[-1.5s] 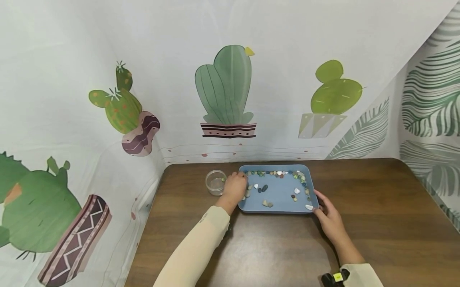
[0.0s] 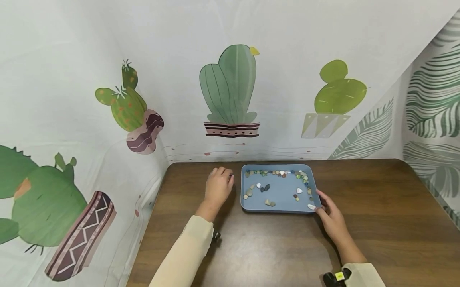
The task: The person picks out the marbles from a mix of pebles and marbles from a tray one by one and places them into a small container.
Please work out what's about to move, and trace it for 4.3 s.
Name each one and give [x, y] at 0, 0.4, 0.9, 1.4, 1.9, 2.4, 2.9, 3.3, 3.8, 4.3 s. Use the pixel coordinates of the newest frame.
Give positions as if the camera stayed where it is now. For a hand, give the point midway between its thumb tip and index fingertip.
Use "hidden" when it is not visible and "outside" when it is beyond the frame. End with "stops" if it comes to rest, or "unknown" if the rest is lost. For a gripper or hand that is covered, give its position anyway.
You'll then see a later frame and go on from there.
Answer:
left hand: [233, 174] [225, 178] [223, 182] [224, 176] [224, 176] [231, 174] [244, 174] [253, 176] stops

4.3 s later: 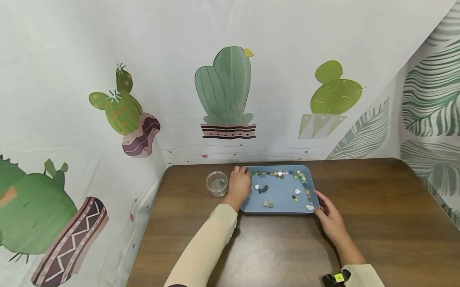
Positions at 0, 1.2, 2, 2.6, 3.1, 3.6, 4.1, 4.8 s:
left hand: [251, 176] [249, 178] [251, 178] [244, 171] [227, 176] [219, 181] [219, 176] [223, 176]

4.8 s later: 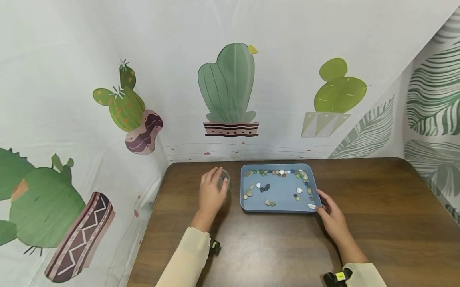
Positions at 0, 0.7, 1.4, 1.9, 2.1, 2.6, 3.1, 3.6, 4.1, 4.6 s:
dark teal glass marble: [255, 171] [255, 171] hidden hidden hidden hidden hidden hidden hidden [234, 173]
left hand: [226, 174] [248, 179] [257, 174] [258, 173] [259, 173] [258, 176] [259, 176] [259, 174] [254, 170] [239, 171]

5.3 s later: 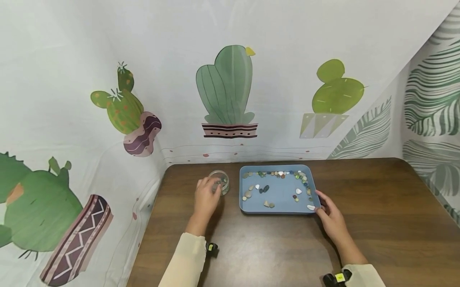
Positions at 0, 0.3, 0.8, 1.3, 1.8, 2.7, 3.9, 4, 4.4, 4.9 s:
left hand: [221, 183] [221, 185] [219, 180] [222, 179] [233, 179] [259, 181] [264, 179] stops

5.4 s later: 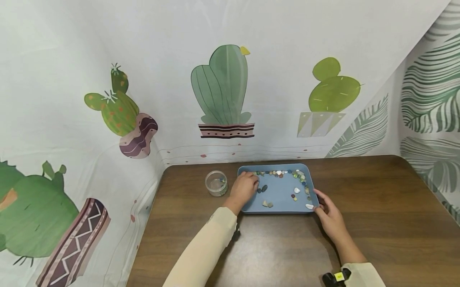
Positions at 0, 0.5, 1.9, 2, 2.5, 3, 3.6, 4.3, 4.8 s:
green glass marble: hidden hidden [226, 177] [220, 179] [212, 185] hidden hidden hidden hidden
left hand: [260, 182] [260, 182] [235, 174] [230, 175] [217, 184] [215, 183] [215, 179] [236, 182] [255, 183]

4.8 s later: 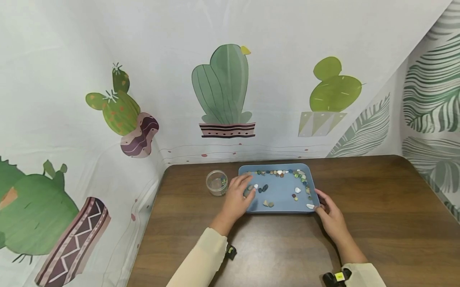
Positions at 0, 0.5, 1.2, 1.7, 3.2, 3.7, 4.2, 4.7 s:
dark glass marble: [272, 171] [272, 171] hidden hidden hidden hidden [264, 178] [239, 177]
left hand: [256, 183] [271, 181] [282, 177] [282, 177] [283, 179] [281, 178] [272, 175] [247, 174]

